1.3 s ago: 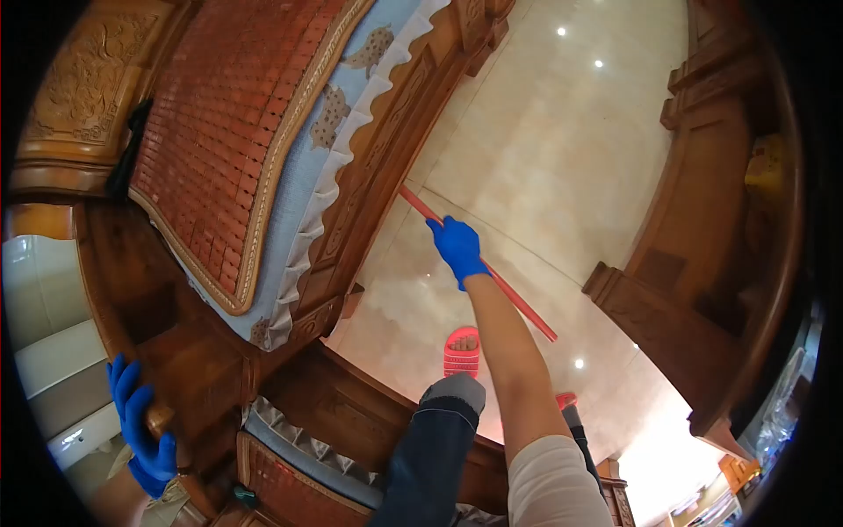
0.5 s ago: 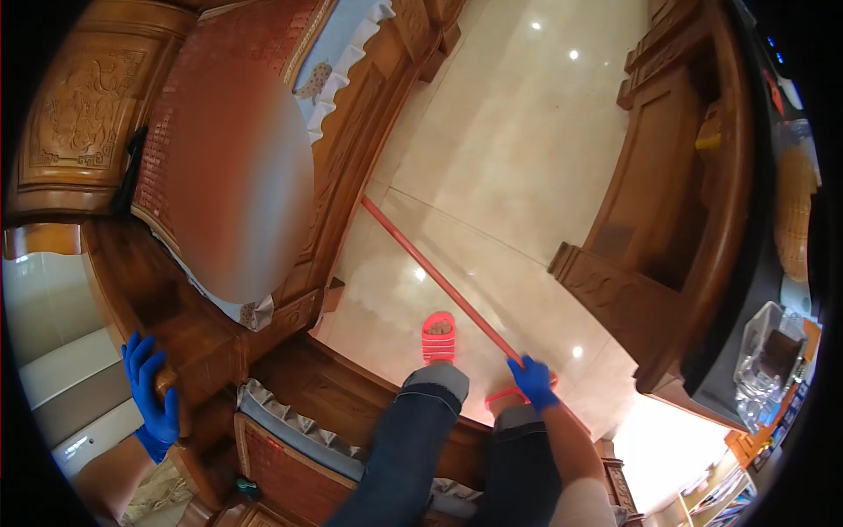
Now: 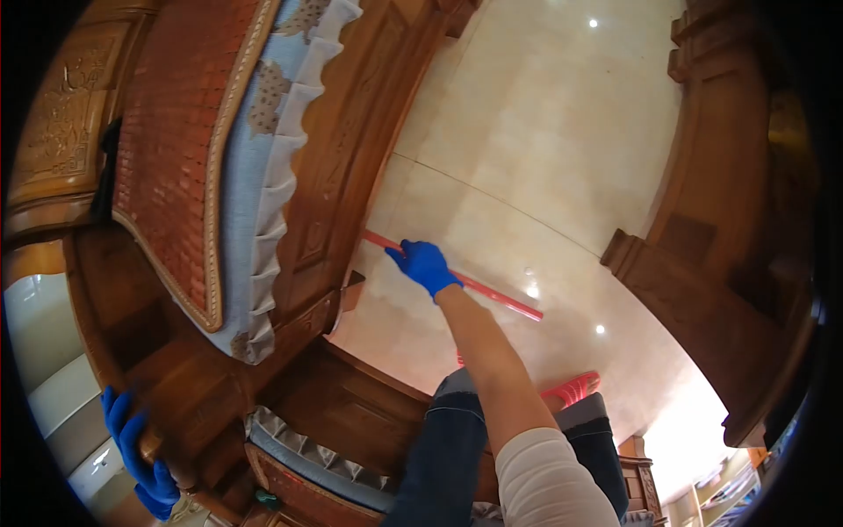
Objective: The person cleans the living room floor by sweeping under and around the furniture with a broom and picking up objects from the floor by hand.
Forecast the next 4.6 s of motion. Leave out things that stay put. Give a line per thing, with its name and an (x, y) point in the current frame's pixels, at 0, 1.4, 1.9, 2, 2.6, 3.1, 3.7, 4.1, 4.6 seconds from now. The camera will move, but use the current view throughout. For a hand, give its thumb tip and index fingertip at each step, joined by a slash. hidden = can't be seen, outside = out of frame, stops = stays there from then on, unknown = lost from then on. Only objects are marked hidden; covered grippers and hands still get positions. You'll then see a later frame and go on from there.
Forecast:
red broom: (379, 240) (444, 296) (444, 296) (444, 296) (444, 296) (444, 296) (442, 294) (401, 291) (457, 323)
small thin dark item: hidden hidden (512, 346) (561, 486) hidden hidden hidden hidden hidden
left hand: (161, 458)/(140, 416) (157, 460)/(136, 415) (155, 459)/(135, 415) (155, 460)/(134, 418) (153, 456)/(128, 424) (151, 463)/(130, 435) unknown
right hand: (391, 247)/(408, 251) (524, 274)/(529, 268) (500, 329)/(501, 324) (532, 475)/(553, 465) unknown

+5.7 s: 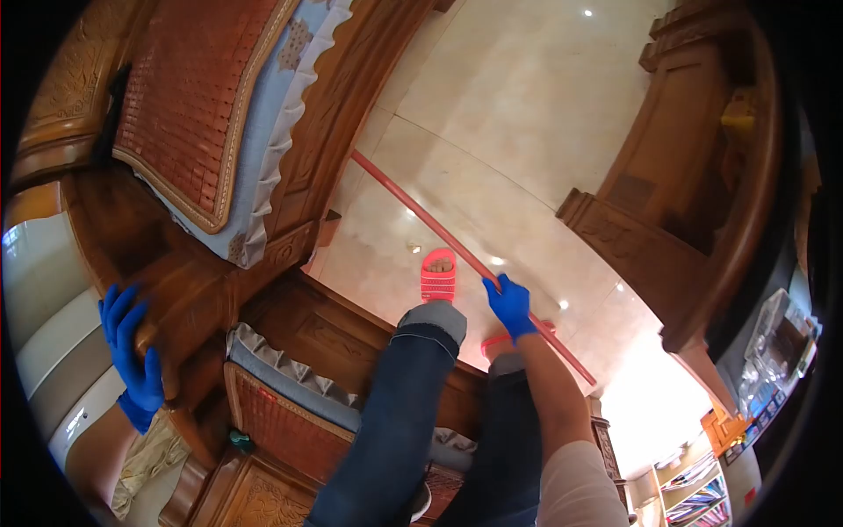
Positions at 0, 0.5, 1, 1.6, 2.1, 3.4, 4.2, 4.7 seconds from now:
red broom: (406, 199) (377, 125) (392, 138) (408, 153) (427, 150) (495, 188) (432, 183) (448, 163)
left hand: (154, 346)/(143, 305) (145, 353)/(134, 313) (149, 354)/(138, 327) (151, 350)/(138, 318) (151, 343)/(141, 307) (151, 353)/(140, 320) stops
right hand: (486, 281)/(498, 287) (374, 129)/(386, 134) (414, 171)/(425, 178) (484, 234)/(495, 237) (371, 107)/(383, 110) (550, 350)/(556, 353) (475, 232)/(488, 237) (497, 252)/(507, 262)

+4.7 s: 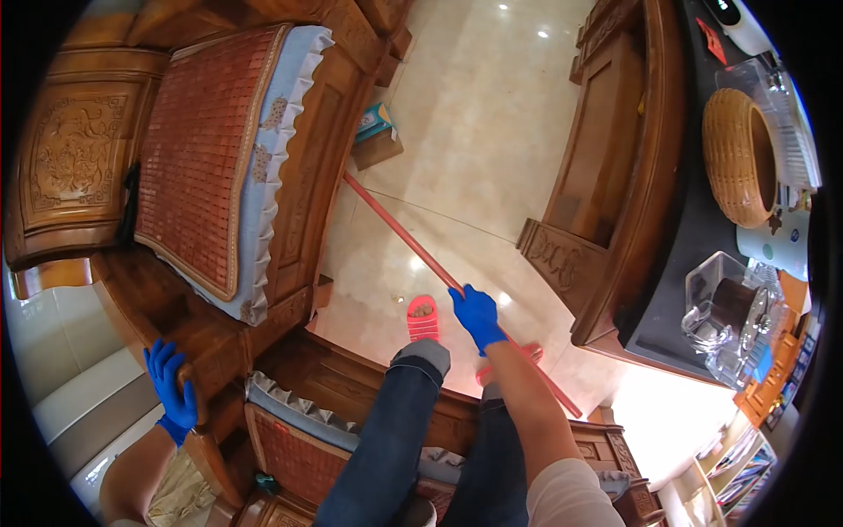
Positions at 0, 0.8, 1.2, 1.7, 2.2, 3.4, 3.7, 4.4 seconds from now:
red broom: (395, 227) (463, 276) (485, 305) (493, 345) (522, 305) (497, 329) (513, 364) (652, 414)
teal cardboard box: (375, 134) (445, 160) (437, 205) (457, 270) (457, 270) (457, 270) (481, 290) (585, 366)
small shiny gold wrapper: (399, 299) (399, 299) (399, 299) (399, 299) (399, 299) (395, 284) (441, 306) hidden
left hand: (189, 381)/(181, 358) (182, 384)/(173, 362) (181, 386)/(169, 362) (199, 380)/(192, 373) (397, 305)/(392, 310) (382, 300)/(390, 286) (438, 313)/(439, 309) (547, 342)/(547, 338)
right hand: (452, 290)/(465, 297) (536, 439)/(541, 447) (534, 451)/(543, 460) (565, 509)/(568, 515) (581, 477)/(580, 483) (563, 489)/(576, 489) (597, 500)/(611, 498) (668, 493)/(675, 491)

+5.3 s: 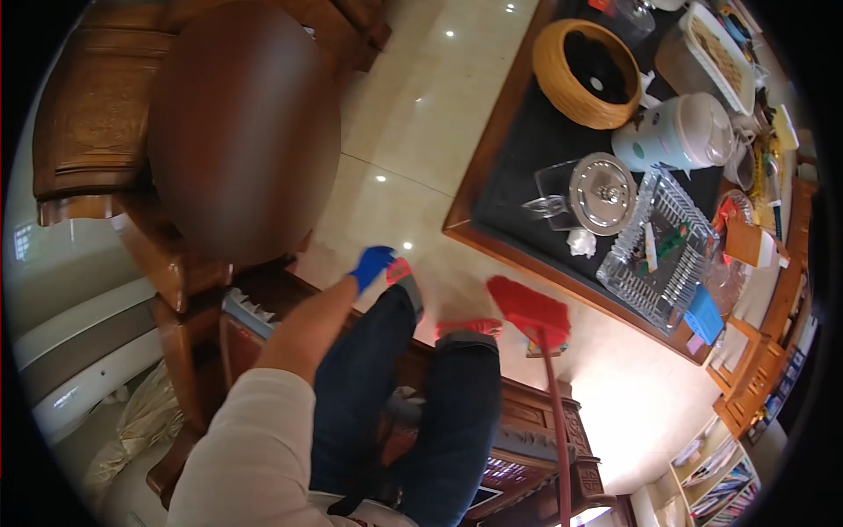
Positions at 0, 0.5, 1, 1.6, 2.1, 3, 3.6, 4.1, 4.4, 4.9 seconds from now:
red broom: (555, 395) (372, 247) (351, 204) (311, 203) (357, 223) (346, 197) (364, 130) (387, 200) (360, 192) (345, 127)
left hand: (385, 255)/(393, 250) (162, 244)/(158, 228) (164, 243)/(167, 230) stops
right hand: (563, 513)/(556, 518) (474, 386)/(488, 389) (392, 240)/(404, 242) (312, 207)/(322, 207) (428, 267)/(440, 266) (357, 212)/(368, 216) (384, 185)/(395, 190) (446, 301)/(456, 304) (391, 224)/(402, 225) (347, 148)/(356, 155)

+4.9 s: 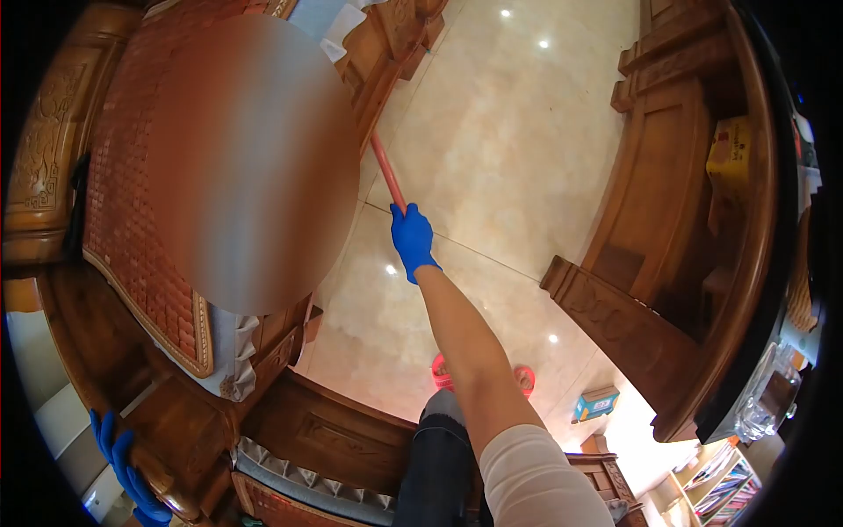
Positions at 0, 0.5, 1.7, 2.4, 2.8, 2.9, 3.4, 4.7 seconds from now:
red broom: (387, 171) (390, 236) (371, 267) (418, 256) (363, 230) (372, 228) (403, 216) (532, 322)
left hand: (131, 468)/(122, 431) (131, 472)/(129, 442) (129, 469)/(127, 439) (130, 468)/(124, 436) (130, 468)/(126, 439) (130, 467)/(129, 441) stops
right hand: (391, 208)/(403, 217) (405, 272)/(417, 276) (397, 300)/(410, 300) (346, 201)/(357, 204) (371, 254)/(385, 256) (386, 263)/(397, 266) (436, 286)/(444, 283) (575, 421)/(580, 417)

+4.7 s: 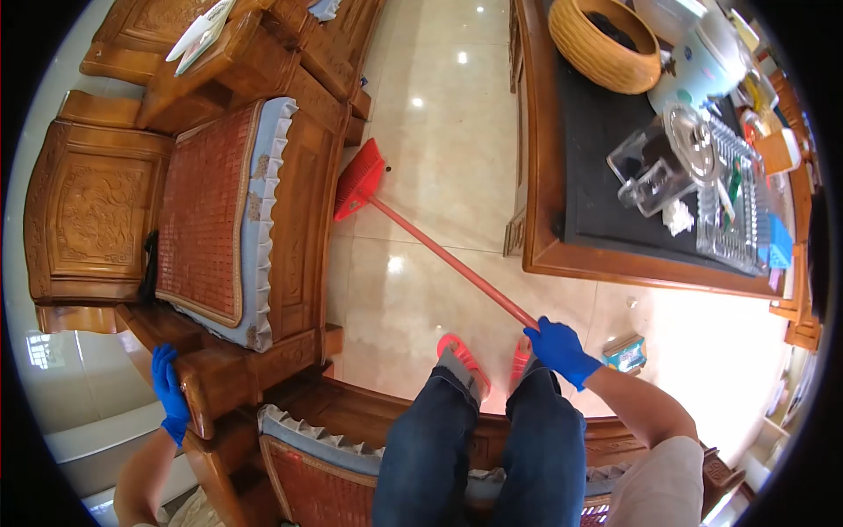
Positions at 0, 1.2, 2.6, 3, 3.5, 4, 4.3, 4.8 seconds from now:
red broom: (441, 252) (72, 162) (246, 351) (227, 357) (187, 345) (359, 345) (381, 423) (93, 110)
small dark cap-like piece: (389, 169) hidden (369, 215) outside hidden hidden hidden hidden
left hand: (169, 365)/(174, 355) (67, 208)/(71, 221) (170, 386)/(177, 380) (177, 378)/(178, 373) (177, 335)/(177, 329) (443, 341)/(452, 325) (489, 415)/(505, 380) (108, 75)/(114, 83)
right hand: (530, 334)/(542, 335) (97, 302)/(99, 290) (383, 211)/(384, 212) outside outside/(411, 22) unknown

